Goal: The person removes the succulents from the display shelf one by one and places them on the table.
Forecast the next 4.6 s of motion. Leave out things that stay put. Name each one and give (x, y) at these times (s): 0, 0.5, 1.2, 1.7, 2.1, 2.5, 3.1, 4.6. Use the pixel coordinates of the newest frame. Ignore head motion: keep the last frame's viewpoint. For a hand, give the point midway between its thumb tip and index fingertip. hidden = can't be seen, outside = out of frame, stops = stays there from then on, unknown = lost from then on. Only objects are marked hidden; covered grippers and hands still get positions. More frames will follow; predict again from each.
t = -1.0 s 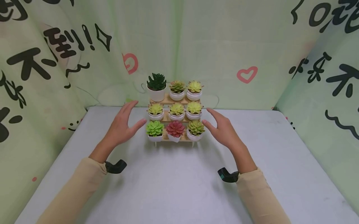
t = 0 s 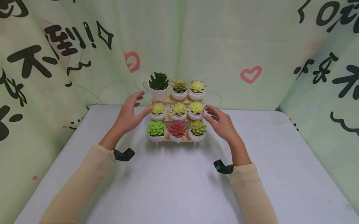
dark green succulent in white pot: (159, 86) (159, 86) (159, 86) (159, 87) (159, 86) (159, 86) (159, 86) (147, 86)
left hand: (154, 100) (156, 95) (158, 90) (160, 87) (162, 86) (163, 85) (164, 86) (153, 86)

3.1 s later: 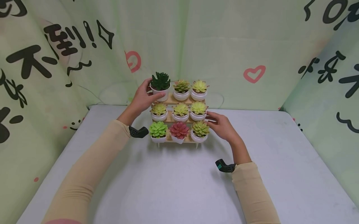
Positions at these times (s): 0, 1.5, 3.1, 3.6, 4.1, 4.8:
dark green succulent in white pot: (160, 86) (149, 87) (135, 100) (136, 108) (137, 115) (140, 123)
left hand: (165, 86) (155, 86) (141, 100) (142, 108) (143, 115) (145, 123)

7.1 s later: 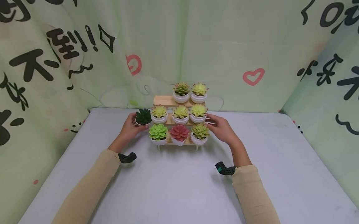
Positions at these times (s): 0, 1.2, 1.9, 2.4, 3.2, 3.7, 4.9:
left hand: (149, 119) (149, 116) (145, 114) (143, 112) (148, 105) (155, 101) (169, 92)

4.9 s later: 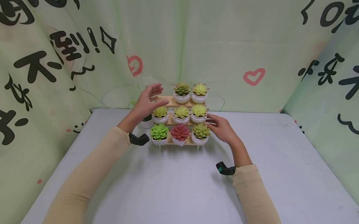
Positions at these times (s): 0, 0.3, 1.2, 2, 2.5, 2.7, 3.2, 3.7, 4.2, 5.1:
olive green succulent in white pot: (182, 93) (182, 93) (182, 93) (182, 93) (182, 93) (182, 93) (181, 93) (177, 90) (173, 89) (164, 91)
left hand: (170, 93) (175, 91) (182, 89) (188, 91) (188, 91) (188, 92) (187, 91) (183, 89) (179, 87) (171, 90)

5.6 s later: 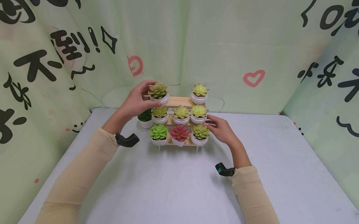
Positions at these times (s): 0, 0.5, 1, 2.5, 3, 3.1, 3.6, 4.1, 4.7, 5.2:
olive green succulent in white pot: (159, 94) (153, 97) (147, 101) (139, 122) (139, 129) (139, 131) (141, 134) stops
left hand: (166, 94) (160, 96) (155, 100) (146, 121) (146, 128) (147, 129) (149, 133) (150, 132) (151, 131) (152, 129)

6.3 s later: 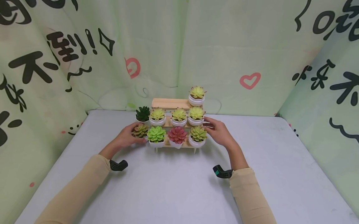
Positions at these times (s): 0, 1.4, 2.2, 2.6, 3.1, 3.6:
left hand: (150, 132) (143, 128) (144, 122) (146, 119) (150, 115) (156, 111)

